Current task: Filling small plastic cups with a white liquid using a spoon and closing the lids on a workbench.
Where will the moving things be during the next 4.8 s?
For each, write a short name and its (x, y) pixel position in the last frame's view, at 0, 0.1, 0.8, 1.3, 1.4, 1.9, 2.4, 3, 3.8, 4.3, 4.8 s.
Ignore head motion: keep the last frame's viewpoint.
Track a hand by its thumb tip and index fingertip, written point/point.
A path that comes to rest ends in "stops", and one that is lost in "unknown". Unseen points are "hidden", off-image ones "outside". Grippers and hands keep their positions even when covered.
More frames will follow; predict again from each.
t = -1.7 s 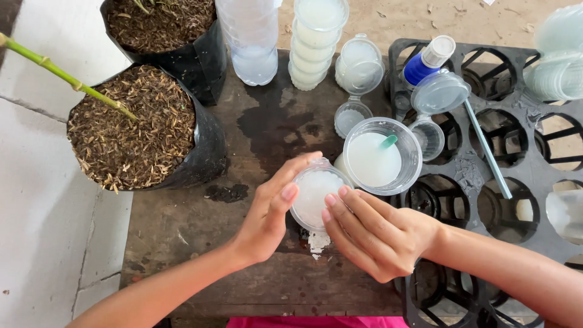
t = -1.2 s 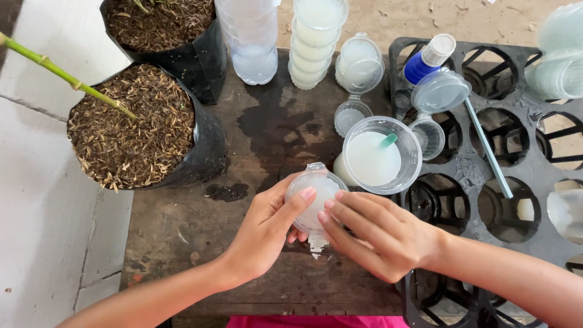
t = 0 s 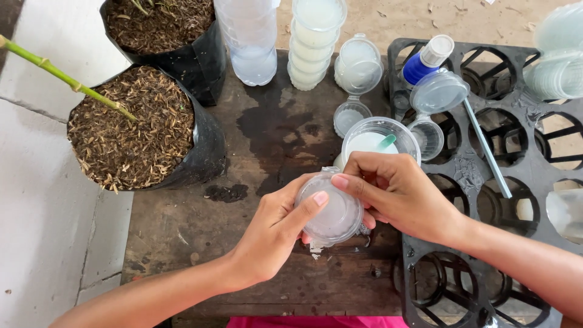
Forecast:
small clear cup with hinged lid: (329, 209) (328, 209) (327, 199) (328, 197) (330, 196) (334, 196) (349, 190) (404, 26) (368, 36) (361, 47) (363, 47)
left hand: (323, 194)/(342, 182) (322, 193)/(341, 181) (312, 176)/(342, 178) (318, 175)/(343, 172) (318, 174)/(344, 166) (331, 185)/(344, 165) (342, 191)/(345, 151) (344, 108)/(347, 95) (347, 103)/(353, 95) (347, 103)/(350, 96) (340, 118)/(342, 106)
right hand: (335, 180)/(362, 200) (335, 180)/(359, 202) (347, 198)/(370, 224) (350, 196)/(370, 222) (351, 195)/(372, 221) (355, 192)/(376, 223) (373, 183)/(390, 215) (427, 26)/(438, 50) (384, 36)/(395, 51) (381, 45)/(379, 61) (382, 53)/(382, 66)

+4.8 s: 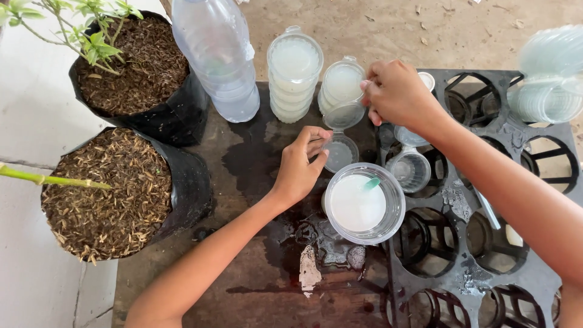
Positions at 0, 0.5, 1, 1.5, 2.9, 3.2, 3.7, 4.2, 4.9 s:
small clear cup with hinged lid: (340, 153) (340, 153) (337, 153) (332, 155) (282, 195) (287, 211) (297, 219) (302, 221) (304, 224)
teal plastic spoon: (371, 185) (371, 185) (371, 185) (371, 185) (386, 200) (385, 195) (393, 197) (396, 199) (341, 251)
left hand: (326, 151)/(327, 139) (324, 157)/(328, 137) (346, 175)/(324, 132) (343, 175)/(317, 138) (292, 214)/(256, 199) (296, 236)/(257, 220) (299, 250)/(263, 227) (303, 249)/(267, 227) (303, 252)/(268, 230)
right hand: (363, 87)/(365, 99) (376, 84)/(360, 78) (370, 85)/(364, 74) (371, 93)/(378, 75) (414, 213)/(403, 198) (425, 218)/(423, 212) (442, 190)/(439, 191) (452, 193)/(445, 192) (394, 314)/(387, 294)

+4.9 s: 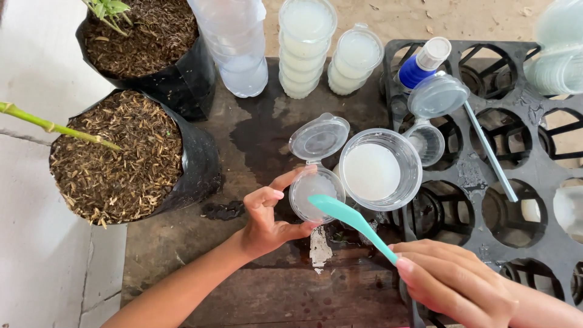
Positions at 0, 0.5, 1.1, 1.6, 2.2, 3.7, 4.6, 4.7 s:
teal plastic spoon: (355, 221) (415, 168) (410, 166) (407, 179) (361, 217) (409, 171) (378, 197) (396, 187)
right hand: (412, 283)/(406, 261) (473, 159)/(470, 158) (466, 153)/(460, 152) (464, 173)/(459, 168) (417, 290)/(404, 259) (471, 163)/(466, 165) (436, 237)/(439, 223) (464, 213)/(461, 203)

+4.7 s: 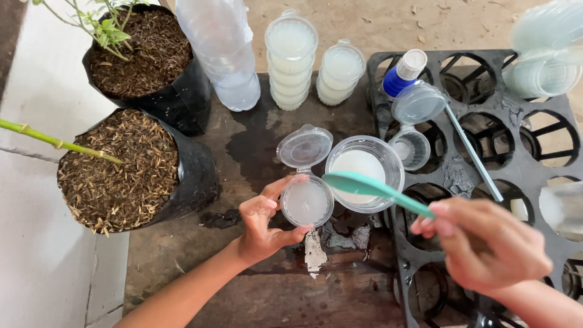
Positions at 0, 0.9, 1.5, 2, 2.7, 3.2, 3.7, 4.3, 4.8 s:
teal plastic spoon: (381, 190) (393, 174) (387, 171) (386, 175) (394, 172) (390, 177) (347, 204) (390, 181) (391, 176)
right hand: (441, 212)/(438, 203) (438, 178)/(429, 175) (438, 170)/(431, 170) (432, 173)/(425, 171) (445, 170)/(439, 170) (450, 178)/(441, 178) (401, 236)/(396, 222) (449, 198)/(443, 188) (445, 178)/(438, 172)

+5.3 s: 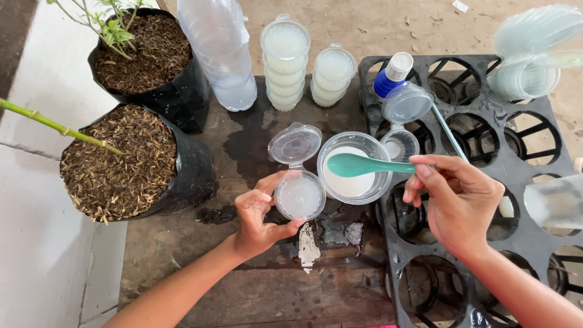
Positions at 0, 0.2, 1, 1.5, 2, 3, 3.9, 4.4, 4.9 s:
teal plastic spoon: (375, 166) (374, 167) (377, 166) (357, 187) (340, 202) (377, 167) (343, 200) (377, 169) (379, 165)
right hand: (420, 166)/(415, 160) (418, 168)/(413, 162) (425, 163)/(418, 160) (413, 201)/(407, 187) (392, 246)/(387, 232) (426, 164)/(419, 161) (393, 241)/(391, 228) (426, 174)/(421, 170) (429, 163)/(422, 160)

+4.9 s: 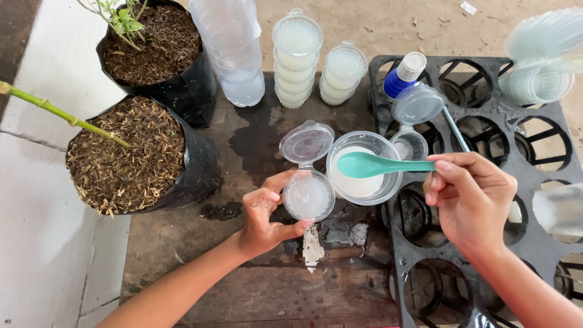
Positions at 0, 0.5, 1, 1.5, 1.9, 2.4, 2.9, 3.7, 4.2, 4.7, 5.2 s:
teal plastic spoon: (387, 166) (391, 163) (375, 182) (366, 194) (393, 170) (389, 169) (394, 166) (349, 199) (396, 170) (387, 169) (387, 167)
right hand: (439, 165)/(432, 162) (444, 161)/(437, 161) (435, 191)/(424, 182) (419, 228)/(418, 219) (447, 175)/(444, 170) (439, 169)/(434, 165) (446, 165)/(440, 163) (400, 231)/(399, 216) (456, 182)/(453, 174) (435, 169)/(429, 168) (434, 165)/(429, 165)

